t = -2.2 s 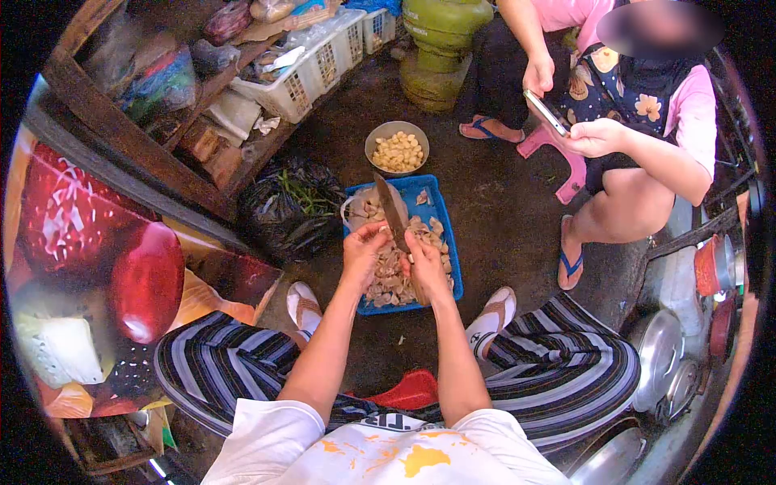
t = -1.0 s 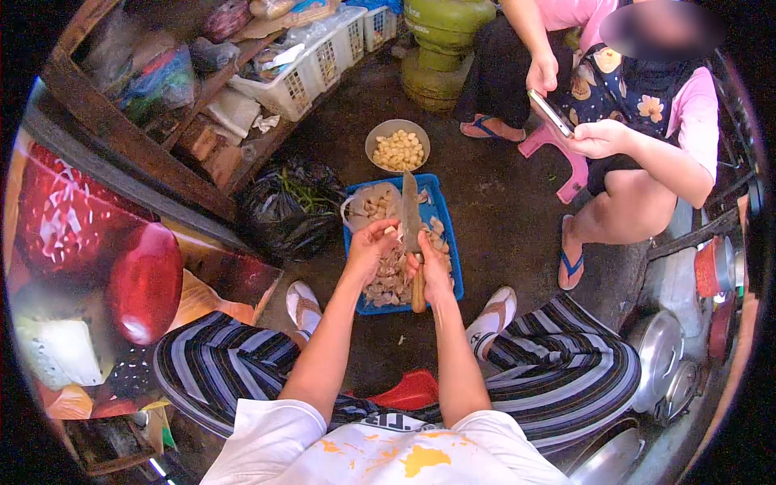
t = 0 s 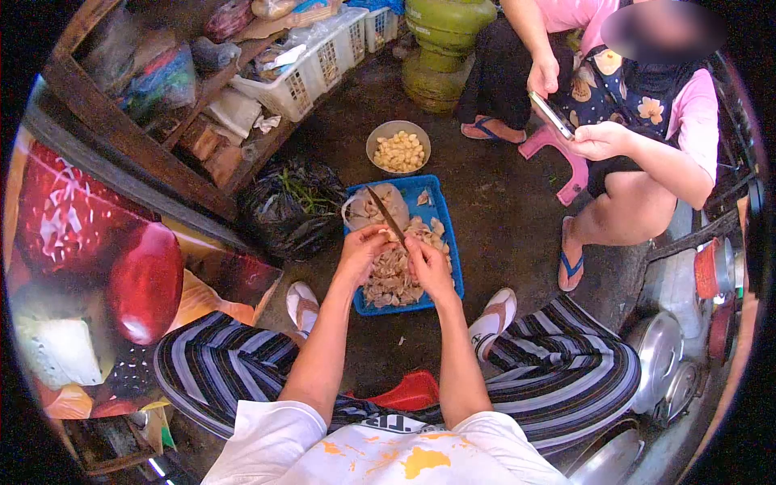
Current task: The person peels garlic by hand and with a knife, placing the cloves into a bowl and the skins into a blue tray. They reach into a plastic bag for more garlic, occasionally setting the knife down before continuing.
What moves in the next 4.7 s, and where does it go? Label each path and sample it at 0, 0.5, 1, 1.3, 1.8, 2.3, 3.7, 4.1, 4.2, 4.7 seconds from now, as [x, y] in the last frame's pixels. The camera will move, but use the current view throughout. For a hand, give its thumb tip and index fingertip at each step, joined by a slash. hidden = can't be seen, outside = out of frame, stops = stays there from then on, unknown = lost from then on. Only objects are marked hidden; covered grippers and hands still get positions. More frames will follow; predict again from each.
kitchen knife with wooden handle: [396, 230] [411, 233] [402, 234] [399, 235] [425, 235] [435, 241] [410, 220] [407, 225] stops
garlic clove: [388, 236] [397, 234] [388, 237] [387, 240] [390, 231] [387, 148] hidden hidden hidden hidden
left hand: [385, 233]/[389, 228] [394, 232]/[396, 227] [390, 236]/[386, 232] [387, 234]/[384, 230] [387, 230]/[387, 225] [395, 146]/[399, 145] [391, 214]/[390, 212] [396, 223]/[392, 220] [396, 225]/[392, 223] [397, 227]/[393, 231]
right hand: [411, 241]/[402, 244] [423, 237]/[412, 252] [413, 242]/[404, 249] [411, 244]/[403, 243] [433, 237]/[422, 249] [444, 240]/[434, 255] [418, 230]/[413, 223] [415, 234]/[404, 240] [413, 235]/[403, 241] [409, 234]/[400, 235]

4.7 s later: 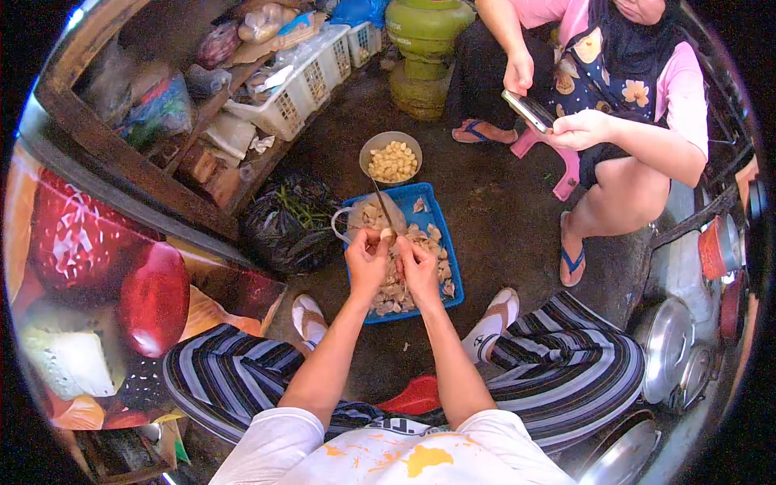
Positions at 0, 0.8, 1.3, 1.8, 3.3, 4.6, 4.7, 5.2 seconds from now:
kitchen knife with wooden handle: [393, 230] [402, 230] [420, 234] [412, 239] [401, 232] [411, 237] [411, 236] [393, 235]
garlic clove: [387, 234] [391, 236] [385, 231] [384, 235] [389, 238] [380, 255] [381, 254] [385, 242]
right hand: [400, 241]/[392, 243] [412, 234]/[406, 251] [426, 239]/[416, 249] [408, 245]/[419, 238] [412, 236]/[407, 256] [421, 235]/[410, 244] [422, 235]/[409, 242] [405, 244]/[396, 244]

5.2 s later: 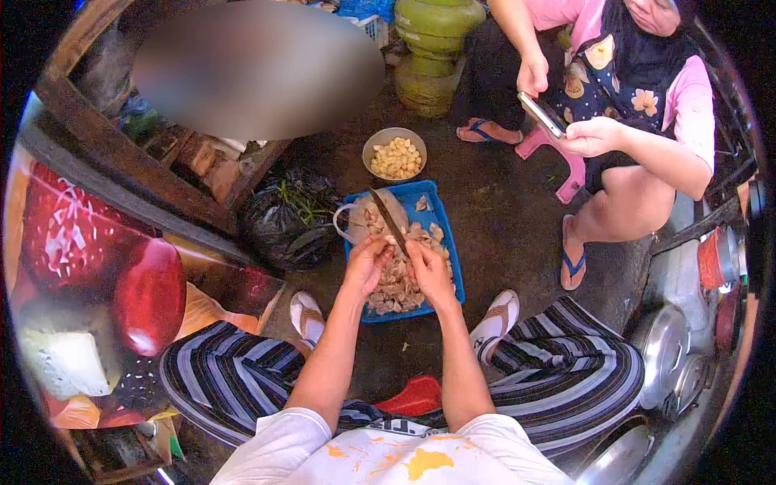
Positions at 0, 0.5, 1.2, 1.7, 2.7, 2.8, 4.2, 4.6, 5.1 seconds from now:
kitchen knife with wooden handle: [398, 235] [398, 235] [402, 236] [410, 233] [442, 243] [442, 243] [416, 230] [410, 232] [409, 229]
garlic clove: [389, 241] [374, 243] [389, 243] [394, 243] [386, 197] [381, 175] hidden hidden hidden
left hand: [384, 237]/[384, 235] [387, 235]/[384, 235] [387, 237]/[385, 237] [397, 237]/[393, 235] [383, 191]/[386, 187] [382, 167]/[386, 163] [392, 227]/[393, 224] [394, 234]/[396, 230] [395, 233]/[395, 229]
right hand: [410, 245]/[401, 244] [408, 245]/[401, 255] [413, 243]/[403, 252] [421, 239]/[415, 259] [451, 240]/[442, 258] [452, 240]/[442, 257] [422, 239]/[418, 237] [420, 242]/[409, 252] [416, 246]/[412, 239]

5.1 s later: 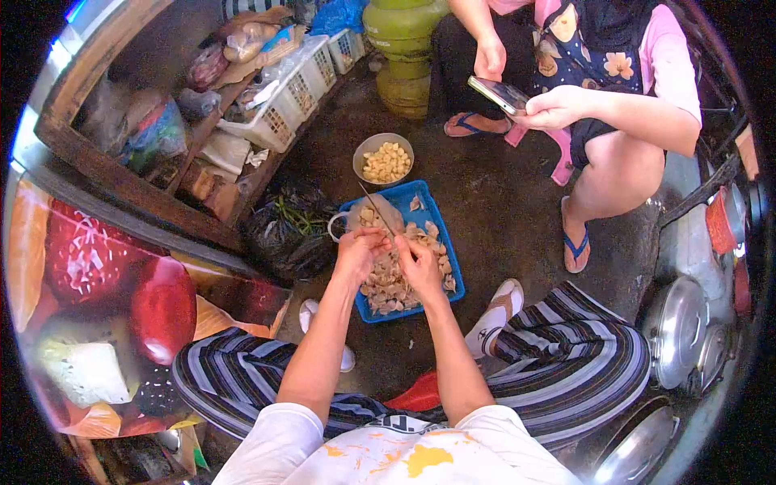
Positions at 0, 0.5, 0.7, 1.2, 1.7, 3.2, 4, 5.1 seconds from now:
kitchen knife with wooden handle: [392, 227] [392, 230] [387, 229] [395, 231] [411, 242] [384, 230] [394, 229] [426, 238]
left hand: [379, 233]/[379, 229] [384, 237]/[384, 235] [386, 244]/[382, 237] [386, 240]/[381, 237] [363, 229]/[366, 232] [376, 233]/[374, 230] [380, 235]/[380, 229] [375, 196]/[372, 199]
right hand: [399, 242]/[396, 237] [401, 238]/[393, 243] [396, 240]/[394, 240] [404, 235]/[397, 245] [407, 247]/[416, 244] [393, 239]/[387, 256] [404, 234]/[399, 258] [432, 236]/[426, 252]

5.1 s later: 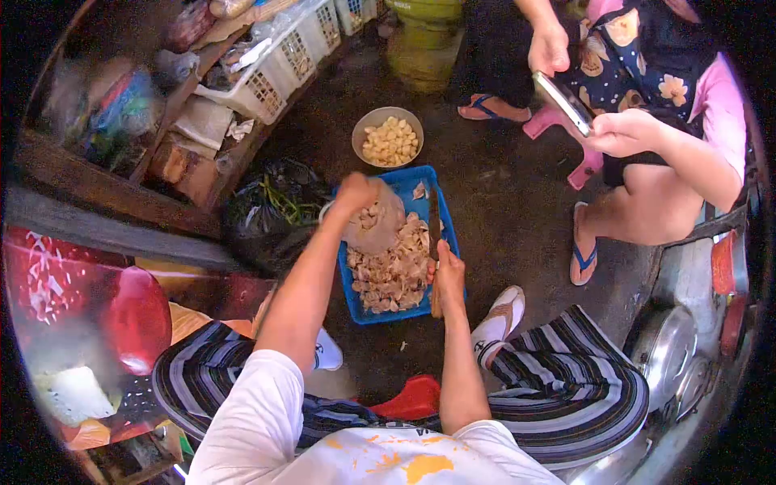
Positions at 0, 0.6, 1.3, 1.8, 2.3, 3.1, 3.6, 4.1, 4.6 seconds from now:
kitchen knife with wooden handle: [434, 242] [431, 244] [429, 240] [404, 227] [396, 236] [383, 234] [379, 236] [382, 233] [392, 232]
garlic clove: hidden hidden hidden [381, 225] [384, 239] [376, 242] [375, 241] [379, 249] [384, 249]
left hand: [378, 185]/[372, 187] [378, 222]/[374, 203] [379, 218]/[380, 209] [377, 222]/[375, 220] [380, 234]/[375, 229] [372, 237]/[369, 234] [377, 242]/[373, 240] [382, 246]/[379, 244] [385, 252]/[381, 246]
right hand: [441, 241]/[431, 258] [438, 243]/[428, 259] [431, 247]/[427, 256] [412, 242]/[411, 240] [408, 243]/[398, 269] [394, 251]/[389, 239] [391, 253]/[390, 236] [393, 251]/[385, 251] [402, 245]/[392, 256]

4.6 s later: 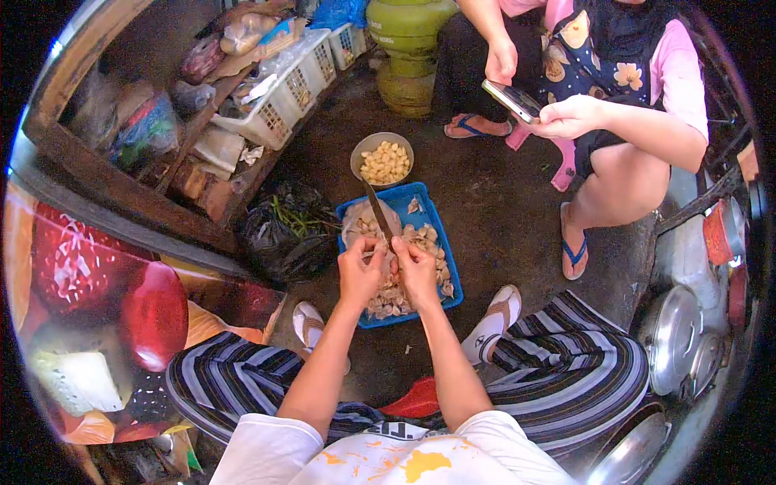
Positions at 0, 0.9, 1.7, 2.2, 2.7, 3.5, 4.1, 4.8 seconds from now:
kitchen knife with wooden handle: [387, 230] [404, 234] [387, 236] [378, 239] [383, 236] [391, 238] [399, 237] [398, 235]
right hand: [396, 240]/[389, 252] [413, 235]/[410, 258] [398, 243]/[393, 243] [389, 247]/[384, 264] [394, 243]/[390, 265] [400, 241]/[395, 260] [410, 238]/[403, 255] [408, 237]/[402, 254]

